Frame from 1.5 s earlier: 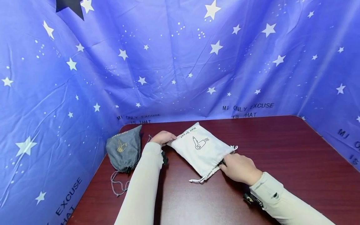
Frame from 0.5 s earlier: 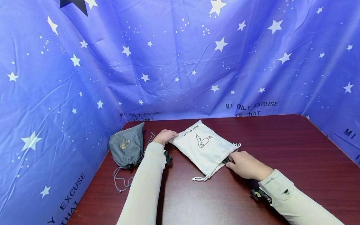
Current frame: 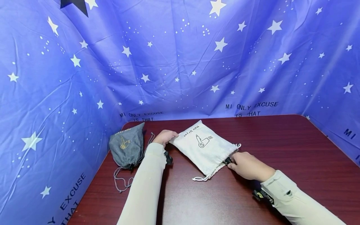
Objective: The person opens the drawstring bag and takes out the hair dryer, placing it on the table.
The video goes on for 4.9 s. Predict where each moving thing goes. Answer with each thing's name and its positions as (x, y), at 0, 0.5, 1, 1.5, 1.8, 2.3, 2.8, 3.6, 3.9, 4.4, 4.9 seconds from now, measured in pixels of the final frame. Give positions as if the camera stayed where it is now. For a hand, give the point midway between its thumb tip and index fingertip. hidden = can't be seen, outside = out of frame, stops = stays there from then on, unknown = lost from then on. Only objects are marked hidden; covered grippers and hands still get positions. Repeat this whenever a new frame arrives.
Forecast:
right hand: (237, 167) (238, 168) (240, 169) (241, 170) (242, 171) (244, 172) (246, 174) (249, 175) (243, 172) (238, 164) (234, 159)

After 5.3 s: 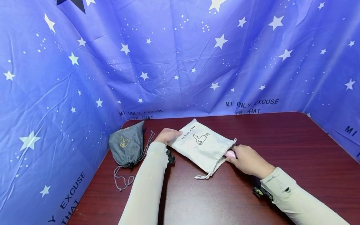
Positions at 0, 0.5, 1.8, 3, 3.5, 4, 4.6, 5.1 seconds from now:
right hand: (235, 158) (238, 161) (247, 165) (253, 167) (255, 168) (257, 168) (260, 169) (264, 169)

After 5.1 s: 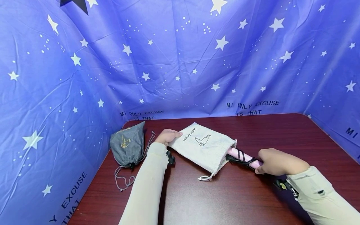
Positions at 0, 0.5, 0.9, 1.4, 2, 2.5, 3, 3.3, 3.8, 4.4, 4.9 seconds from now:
right hand: (265, 170) (258, 170) (249, 165) (251, 166) (256, 165) (257, 164) (257, 163) (258, 163) stops

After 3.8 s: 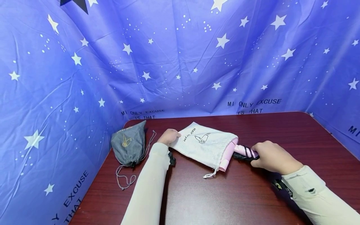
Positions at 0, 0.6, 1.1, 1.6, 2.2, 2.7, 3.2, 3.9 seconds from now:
pink hair dryer with black cord: (235, 149) (235, 149) (236, 148) (237, 147) (241, 145) (245, 141) (255, 136) (281, 130)
right hand: (261, 162) (261, 163) (261, 163) (262, 162) (267, 160) (271, 157) (279, 154) (303, 150)

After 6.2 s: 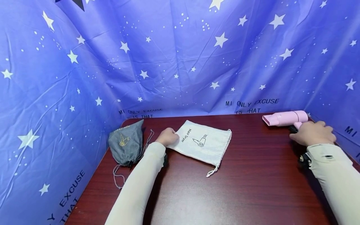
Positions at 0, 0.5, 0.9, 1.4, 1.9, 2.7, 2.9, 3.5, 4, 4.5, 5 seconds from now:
white drawstring bag: (201, 142) (201, 142) (201, 142) (201, 142) (209, 144) (220, 146) (224, 147) (235, 148) (245, 148) (253, 148) (260, 146)
left hand: (179, 139) (190, 140) (199, 147) (201, 150) (207, 150) (219, 151) (223, 151) (233, 152) (243, 152) (250, 152) (254, 149)
right hand: (303, 132) (242, 131) (217, 148) (217, 152) (223, 155) (235, 159) (240, 160) (251, 161) (260, 163) (268, 164) (276, 160)

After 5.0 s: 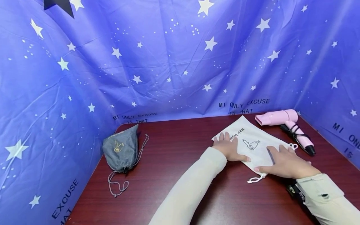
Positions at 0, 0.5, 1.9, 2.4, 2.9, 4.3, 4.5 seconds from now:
white drawstring bag: (253, 146) (257, 145) stops
left hand: (248, 149) (243, 146) (221, 163) (213, 170) (199, 174) (163, 146) (156, 143)
right hand: (269, 158) (273, 155) (276, 152) (268, 151) (245, 152) (199, 155) (195, 157)

